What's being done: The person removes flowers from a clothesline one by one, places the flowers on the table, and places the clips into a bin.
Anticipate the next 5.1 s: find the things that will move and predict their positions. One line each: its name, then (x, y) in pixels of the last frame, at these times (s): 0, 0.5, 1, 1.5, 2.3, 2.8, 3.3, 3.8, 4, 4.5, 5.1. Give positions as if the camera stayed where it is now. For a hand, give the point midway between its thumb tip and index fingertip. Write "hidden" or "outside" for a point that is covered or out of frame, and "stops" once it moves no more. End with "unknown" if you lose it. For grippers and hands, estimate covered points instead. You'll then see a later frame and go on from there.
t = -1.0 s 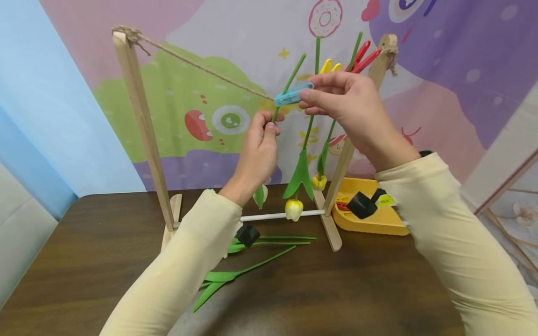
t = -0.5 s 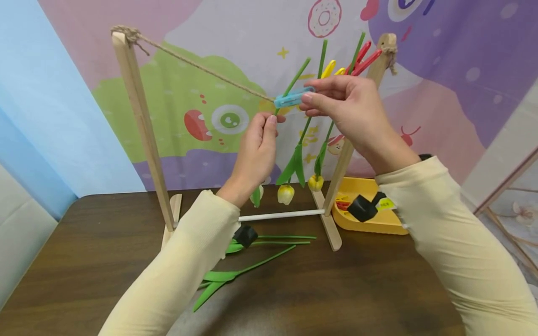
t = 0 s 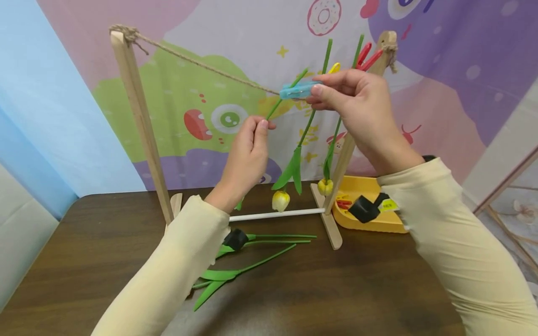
blue clothespin: (299, 91) (315, 80) (324, 102) (343, 125) (365, 154) (370, 168) (371, 182) (369, 194) (367, 196) (365, 199) (361, 204)
white artificial tulip: (261, 129) (250, 147) (250, 178) (250, 204) (241, 233) (237, 241) (234, 245) (234, 248) stops
left hand: (267, 127) (255, 149) (260, 180) (264, 205) (267, 228) (265, 235) (265, 240) (265, 243) (265, 244) stops
right hand: (307, 90) (323, 82) (332, 104) (346, 126) (368, 153) (371, 166) (371, 180) (368, 189) (367, 191) (365, 195) (357, 198)

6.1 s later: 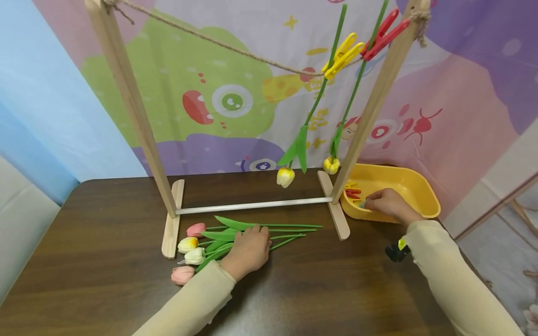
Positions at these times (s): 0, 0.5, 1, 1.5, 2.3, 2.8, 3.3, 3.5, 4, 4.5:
left hand: (266, 238) (264, 235) (263, 235) (262, 235) (257, 229) (253, 219) (254, 206) (256, 198) (263, 172) (273, 150)
right hand: (357, 200) (356, 207) (356, 208) (356, 208) (357, 190) (343, 189) (332, 185) (332, 177) (343, 141) (358, 114)

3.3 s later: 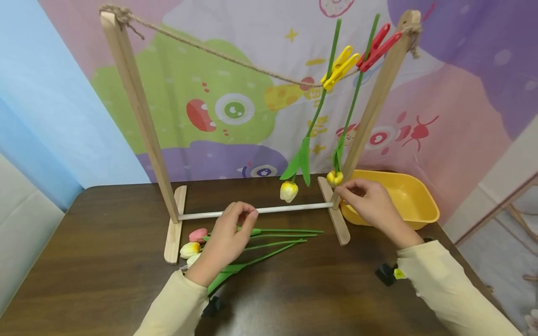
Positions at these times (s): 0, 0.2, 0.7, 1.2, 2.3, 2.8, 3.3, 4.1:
cream-yellow artificial tulip: (307, 137) (307, 137) (307, 137) (307, 137) (307, 137) (307, 137) (307, 137) (315, 127)
left hand: (255, 211) (258, 204) (264, 178) (274, 156) (297, 132) (304, 124) (312, 120) (311, 118)
right hand: (332, 190) (332, 183) (342, 148) (356, 122) (362, 75) (356, 65) (349, 62) (344, 58)

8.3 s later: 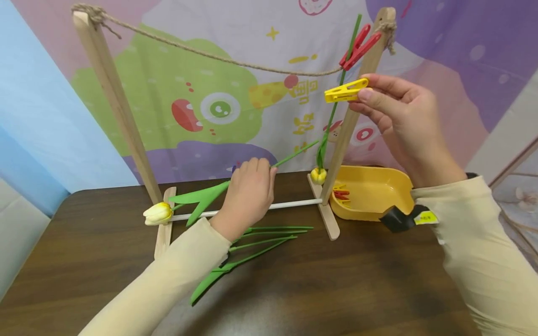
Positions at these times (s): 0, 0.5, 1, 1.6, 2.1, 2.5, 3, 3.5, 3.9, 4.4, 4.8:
yellow clothespin: (346, 91) (351, 120) (359, 138) (368, 157) (367, 173) (363, 179) (360, 187) (358, 193) (356, 195) (354, 199) (350, 201)
cream-yellow artificial tulip: (248, 176) (242, 195) (238, 210) (232, 226) (228, 241) (228, 251) (228, 253) (232, 255) (231, 257) (227, 257) (224, 260)
left hand: (267, 173) (263, 194) (262, 210) (262, 224) (262, 238) (264, 248) (262, 250) (256, 257) stops
right hand: (354, 90) (358, 119) (365, 138) (373, 155) (372, 171) (368, 177) (363, 184) (360, 189) (357, 190) (354, 194) (352, 198)

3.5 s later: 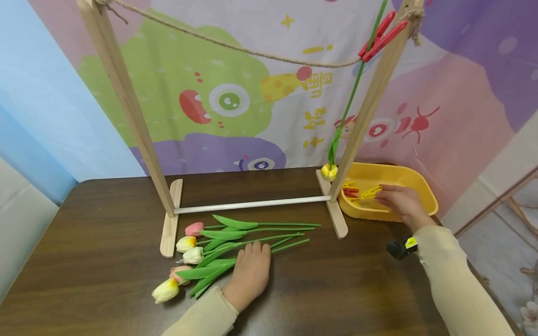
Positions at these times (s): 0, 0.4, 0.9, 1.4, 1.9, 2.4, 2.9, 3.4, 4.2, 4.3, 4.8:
yellow clothespin: (370, 193) (367, 195) (364, 199) (360, 200) stops
cream-yellow artificial tulip: (240, 260) (239, 262) (234, 262) (231, 264) (231, 263) (232, 265) (249, 272) stops
left hand: (262, 253) (261, 254) (261, 254) (261, 253) (262, 253) (262, 255) (260, 253) (263, 235) (297, 152) (303, 143) (323, 116)
right hand: (371, 188) (367, 188) (363, 192) (361, 196) (362, 201) (362, 204) (360, 196) (353, 180) (368, 98) (376, 80) (384, 26)

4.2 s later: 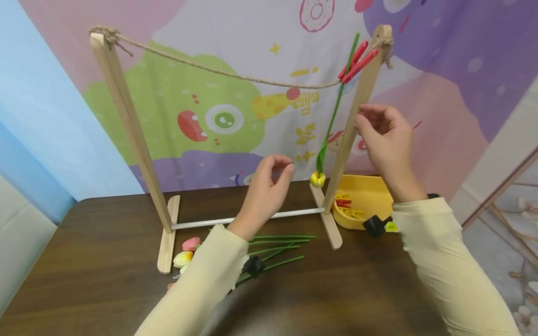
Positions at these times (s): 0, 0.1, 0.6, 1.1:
left hand: (289, 166) (294, 157) (312, 132) unknown
right hand: (351, 115) (357, 99) (360, 53) unknown

